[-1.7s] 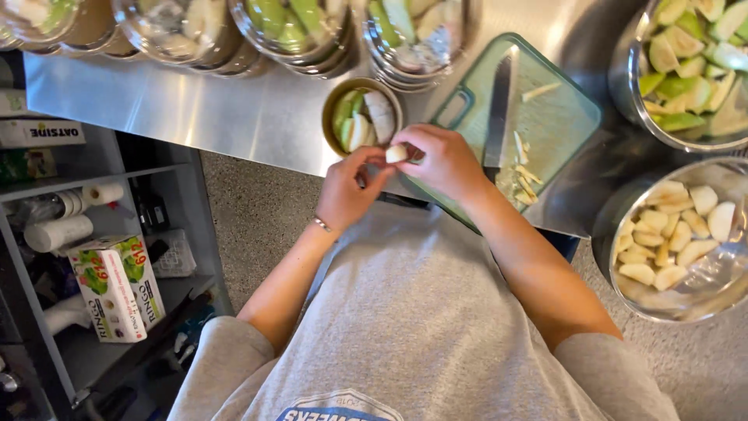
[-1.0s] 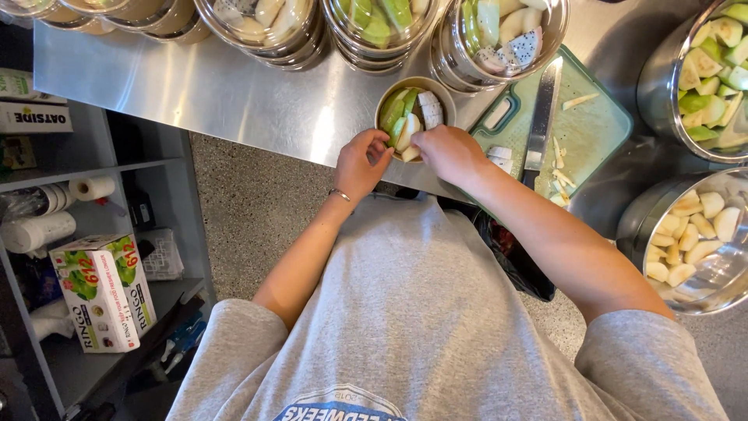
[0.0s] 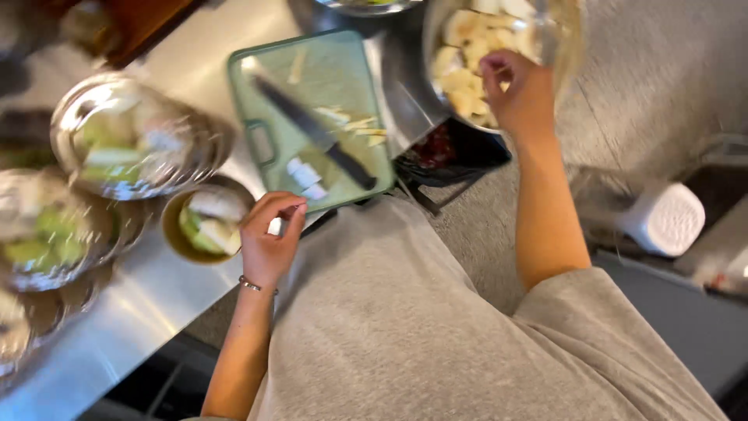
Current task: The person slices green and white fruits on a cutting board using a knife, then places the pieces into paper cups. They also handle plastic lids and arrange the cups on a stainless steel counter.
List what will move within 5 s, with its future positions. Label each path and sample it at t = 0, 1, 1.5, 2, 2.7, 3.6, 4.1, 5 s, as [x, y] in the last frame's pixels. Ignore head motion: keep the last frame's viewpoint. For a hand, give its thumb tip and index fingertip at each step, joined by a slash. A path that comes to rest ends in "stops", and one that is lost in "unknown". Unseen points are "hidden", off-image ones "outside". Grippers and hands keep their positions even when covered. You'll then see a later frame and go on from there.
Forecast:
long peeled white fruit wedge: hidden hidden [520, 82] [343, 156] [224, 222] [320, 184] [354, 183] [332, 179]
left hand: [305, 208]/[303, 201] [390, 165]/[389, 155] [385, 161]/[385, 152] [326, 198]/[319, 182] [231, 234]/[213, 217] [313, 188]/[311, 172] [350, 190]/[348, 174] [326, 184]/[324, 169]
right hand: [488, 71]/[490, 63] [499, 105]/[501, 87] [503, 86]/[510, 70] [352, 153]/[342, 137] [240, 216]/[221, 208] outside/[443, 418] outside/[365, 408] [409, 230]/[420, 178]

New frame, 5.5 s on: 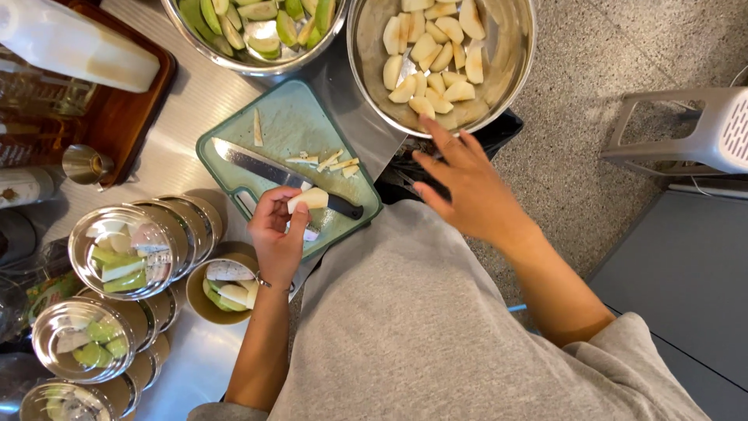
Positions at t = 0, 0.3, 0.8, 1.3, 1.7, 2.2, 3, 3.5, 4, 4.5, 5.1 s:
right hand: [417, 194]/[415, 161] [438, 162]/[434, 132] [478, 163]/[465, 140] [458, 184]/[451, 158] [467, 177]/[460, 153] [487, 140]/[494, 110] [489, 124]/[494, 101] [483, 116]/[482, 104] [496, 104]/[503, 83] [486, 112]/[488, 98] [505, 31]/[500, 28]

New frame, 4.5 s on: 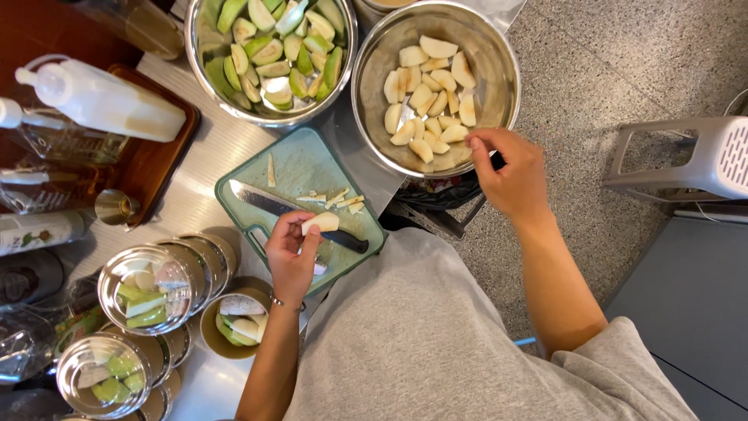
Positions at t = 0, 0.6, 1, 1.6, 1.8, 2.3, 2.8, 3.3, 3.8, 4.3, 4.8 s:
long peeled white fruit wedge: [320, 222] [318, 223] [305, 220] [294, 223] [292, 235] [293, 234] [291, 236] [250, 269] [207, 330] [223, 272] [240, 278]
stack of empty brown paper cups: [386, 5] [386, 5] [386, 5] outside outside outside stops
left hand: [317, 227]/[312, 217] [318, 230]/[311, 219] [314, 227]/[307, 219] [302, 232]/[295, 225] [298, 242]/[291, 237] [294, 244]/[287, 239] [296, 244]/[289, 238] [304, 251]/[291, 241] [268, 321]/[258, 312] [259, 366]/[265, 368] [244, 352]/[244, 350]
right hand: [475, 140]/[476, 128] [487, 71]/[483, 68] [466, 83]/[460, 82] outside outside [473, 1]/[457, 0] outside [327, 187]/[313, 182] [281, 267]/[272, 255] [272, 209]/[268, 199] [268, 194]/[268, 189]

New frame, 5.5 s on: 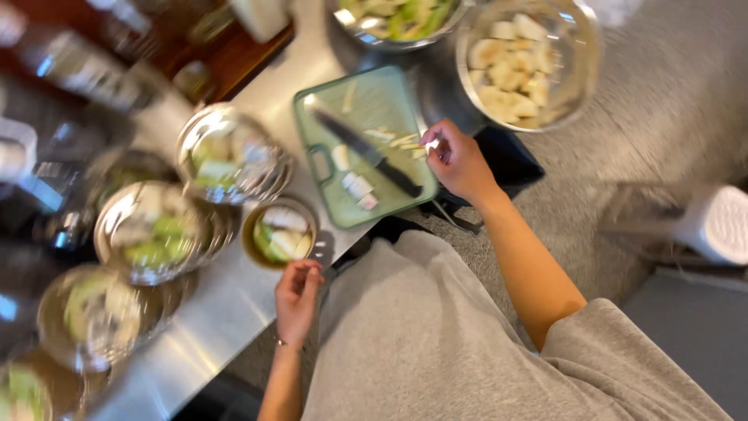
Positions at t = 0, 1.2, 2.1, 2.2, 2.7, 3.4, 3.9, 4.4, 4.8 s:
translucent white plastic bag: [614, 9] [553, 44] [557, 44] [561, 39] [557, 29] [558, 25] [529, 27] [532, 25] [578, 54]
left hand: [316, 270]/[315, 265] [474, 155]/[472, 148] outside outside outside [608, 32]/outside [557, 3]/outside outside [695, 20]/outside
right hand: [431, 149]/[433, 141] [634, 50]/[644, 35] [641, 78]/[660, 65] [630, 77]/[628, 75] [636, 24]/[657, 10] [652, 14]/[656, 16] [634, 52]/[631, 56] [624, 67]/[604, 63] [607, 78]/[592, 78]

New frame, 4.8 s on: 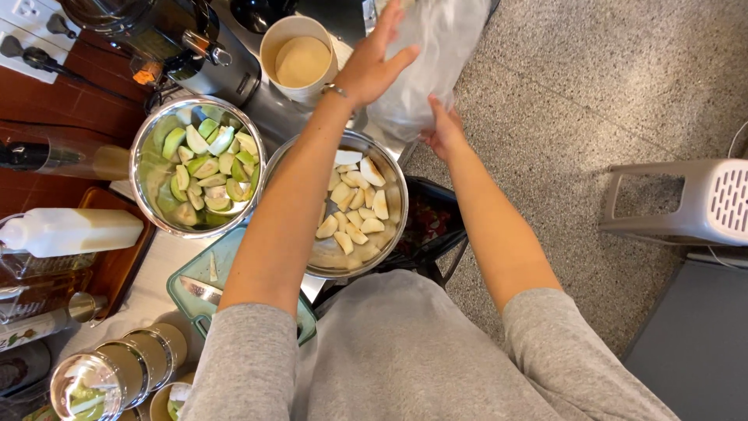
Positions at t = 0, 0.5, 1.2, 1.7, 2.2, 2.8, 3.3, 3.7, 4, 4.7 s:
translucent white plastic bag: [427, 64] [366, 57] [383, 46] [374, 41] [376, 37] [367, 53] [368, 64] [377, 47] [383, 38] [377, 55]
left hand: [411, 58]/outside [379, 116]/[386, 67] [386, 105]/[381, 85] [389, 92]/[390, 93] [386, 88]/[391, 78] [380, 118]/[397, 96] [389, 128]/[404, 89] [375, 104]/[387, 70] [379, 96]/[394, 81] [366, 105]/[376, 75]
right hand: [433, 96]/[434, 93] [428, 79]/[426, 82] [406, 115]/[413, 93] [400, 103]/[412, 97] [408, 102]/[407, 106] [416, 92]/[412, 102] [414, 101]/[410, 112] [437, 101]/[430, 107] [430, 98]/[422, 105] [432, 130]/[427, 130]

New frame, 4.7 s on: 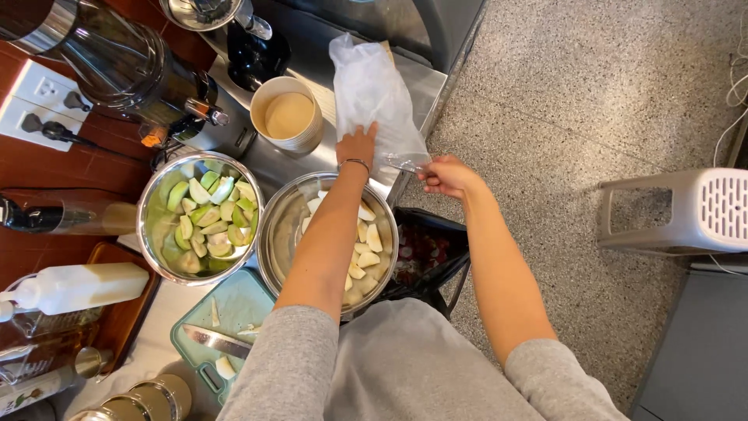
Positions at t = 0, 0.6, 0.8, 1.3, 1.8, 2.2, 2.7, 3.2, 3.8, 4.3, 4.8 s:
translucent white plastic bag: [374, 103] [356, 102] [359, 98] [359, 98] [359, 98] [359, 98] [359, 98] [359, 98] hidden hidden hidden
clear round plastic lid: [403, 154] [427, 167] [405, 175] [227, 285] [142, 407] outside outside outside outside outside outside
clear round plastic lid: [403, 154] [427, 167] [407, 174] [236, 280] [148, 401] [164, 420] outside outside outside [218, 410] [227, 371]
left hand: [364, 147]/[373, 120] [348, 159]/[346, 107] [339, 163]/[358, 145] [162, 329]/[215, 259] outside/[144, 396] outside/[183, 419] outside outside outside outside outside
right hand: [424, 169]/[420, 169] [449, 169]/[443, 176] [428, 176]/[426, 173] [260, 239]/[261, 242] outside/[138, 362] outside/[148, 407] outside outside outside [218, 400]/[200, 392] [223, 358]/[216, 355]

